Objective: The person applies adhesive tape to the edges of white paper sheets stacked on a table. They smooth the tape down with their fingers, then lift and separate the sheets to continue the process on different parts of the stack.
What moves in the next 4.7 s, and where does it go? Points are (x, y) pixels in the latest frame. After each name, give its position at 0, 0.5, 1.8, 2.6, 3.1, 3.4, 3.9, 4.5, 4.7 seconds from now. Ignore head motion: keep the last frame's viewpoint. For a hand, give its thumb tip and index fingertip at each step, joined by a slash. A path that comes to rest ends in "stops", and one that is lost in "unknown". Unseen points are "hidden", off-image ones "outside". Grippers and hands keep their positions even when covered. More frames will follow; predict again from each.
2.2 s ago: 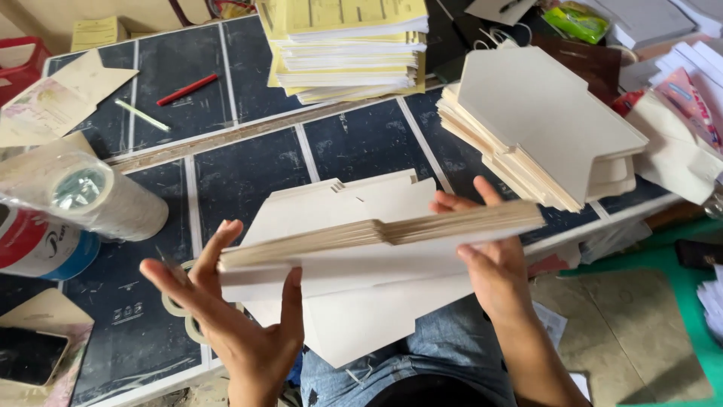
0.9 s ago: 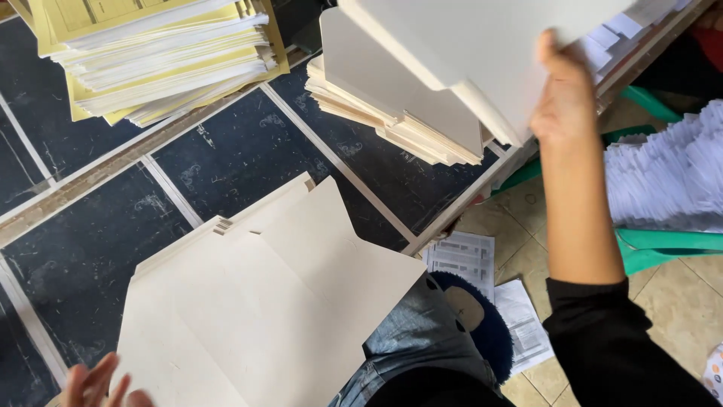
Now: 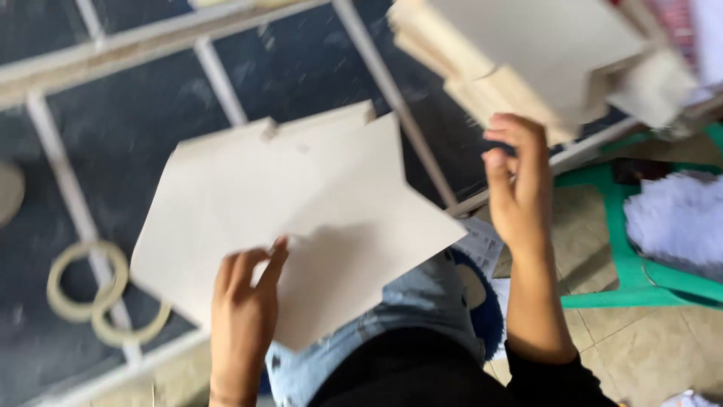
thin roll of adhesive tape: (87, 280) (87, 280) (87, 280) (75, 306) (350, 274) (395, 281) (406, 303) (401, 295) (400, 296)
small metal blade: (255, 259) (279, 263) (261, 257) outside (229, 270) (298, 241) (306, 250) (320, 247) hidden
left hand: (270, 265)/(280, 241) (281, 269)/(275, 255) (280, 277)/(249, 254) (59, 304)/outside (309, 299)/(219, 265) (334, 284)/(303, 233) (344, 288)/(321, 244) (355, 293)/(325, 245) (357, 294)/(340, 261)
right hand: (501, 154)/(502, 127) (413, 270)/(407, 208) (384, 265)/(390, 219) (351, 268)/(353, 228) (372, 274)/(285, 221) (357, 328)/(314, 258) (364, 348)/(345, 295) (362, 335)/(327, 298) (358, 338)/(320, 303)

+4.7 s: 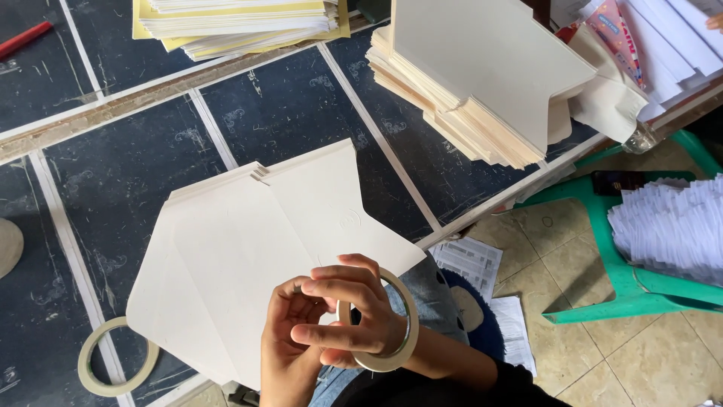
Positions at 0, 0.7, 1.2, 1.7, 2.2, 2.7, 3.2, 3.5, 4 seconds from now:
thin roll of adhesive tape: (377, 319) (389, 320) (386, 323) (427, 321) (418, 289) (397, 303) (449, 277) (458, 265) (430, 268)
small metal blade: hidden hidden hidden hidden (282, 291) (271, 263) (269, 262) (269, 262) (226, 261)
white die-cut sheet: hidden hidden hidden hidden (253, 258) (254, 249) (254, 249) (254, 249) (227, 235)
left hand: (336, 320)/(319, 288) (342, 336)/(323, 293) (339, 334)/(321, 293) (331, 338)/(258, 291) (320, 336)/(275, 284) (306, 301)/(269, 262) (319, 304)/(265, 262) (321, 301)/(265, 260) (281, 295)/(234, 263)
right hand: (333, 364)/(296, 332) (347, 380)/(305, 335) (342, 381)/(305, 335) (358, 292)/(365, 275) (364, 274)/(364, 271) (331, 298)/(339, 299) (384, 259)/(392, 257) (403, 252)/(415, 254) (379, 253)/(380, 254)

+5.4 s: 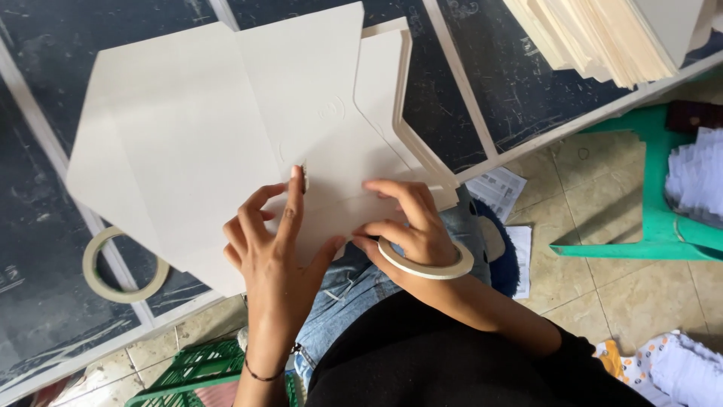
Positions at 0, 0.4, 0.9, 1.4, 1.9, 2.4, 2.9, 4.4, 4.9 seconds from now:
thin roll of adhesive tape: (426, 256) (526, 221) (538, 225) (488, 226) (439, 255) (442, 255) (520, 221) (469, 239) (394, 253)
small metal blade: (304, 179) (305, 180) (415, 197) (407, 189) (322, 176) (307, 179) (400, 171) (406, 165) (269, 165)
white die-cut sheet: hidden hidden hidden (238, 153) (179, 95) stops
left hand: (339, 245)/(296, 172) (339, 244)/(302, 172) (381, 223)/(410, 182) (369, 216)/(400, 178) (322, 223)/(322, 170) (335, 242)/(301, 173) (394, 218)/(398, 162) (376, 200)/(402, 165) (297, 223)/(263, 156)
right hand: (357, 234)/(363, 229) (457, 194)/(470, 196) (459, 191)/(477, 193) (433, 184)/(432, 186) (371, 234)/(374, 230) (374, 227)/(386, 222) (450, 195)/(465, 201) (415, 192)/(414, 193) (329, 224)/(328, 226)

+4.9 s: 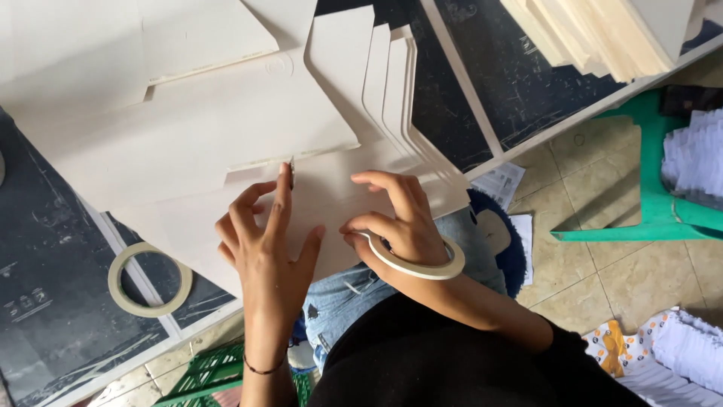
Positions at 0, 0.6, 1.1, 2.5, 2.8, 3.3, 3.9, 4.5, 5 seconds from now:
thin roll of adhesive tape: (416, 253) (504, 217) (511, 213) (509, 236) (529, 224) (520, 219) (499, 225) (501, 227) (471, 255)
small metal blade: (290, 174) (290, 174) (361, 218) (327, 194) (365, 182) (368, 177) (355, 162) (415, 188) (344, 170)
white die-cut sheet: (192, 107) (192, 107) (192, 107) (192, 107) (192, 107) (175, 91) (172, 83) stops
left hand: (318, 228)/(285, 166) (331, 230)/(283, 166) (325, 230)/(353, 206) (353, 242)/(324, 187) (375, 229)/(366, 174) (310, 222)/(366, 174) (330, 219)/(357, 163) (381, 233)/(416, 182) (336, 229)/(349, 170)
right hand: (351, 229)/(351, 230) (436, 190)/(450, 192) (443, 188)/(464, 191) (437, 209)/(454, 206) (461, 197)/(480, 200) (452, 192)/(462, 191) (446, 188)/(446, 189) (449, 190)/(446, 190) (404, 235)/(409, 227)

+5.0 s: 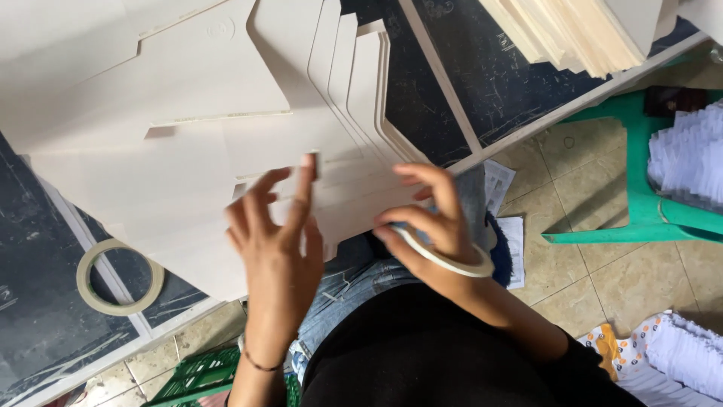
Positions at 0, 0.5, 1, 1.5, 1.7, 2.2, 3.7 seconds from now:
thin roll of adhesive tape: (443, 251) (413, 263) (501, 217) (492, 211) (473, 212) (448, 246) (493, 212)
small metal blade: (315, 165) (297, 177) (358, 163) (327, 152) (373, 179) (337, 167) (318, 157)
white die-cut sheet: (136, 79) (136, 79) (136, 79) (134, 55) stops
left hand: (308, 226)/(318, 165) (324, 242)/(292, 174) (365, 224)/(356, 156) (287, 206)/(328, 150) (344, 218)/(371, 175) (324, 219)/(337, 165) (287, 209)/(317, 151)
right hand: (376, 231)/(380, 223) (348, 234)/(351, 216) (435, 194)/(451, 197) (424, 181)/(432, 177) (416, 177)/(420, 180) (381, 224)/(383, 217) (424, 183)/(431, 179)

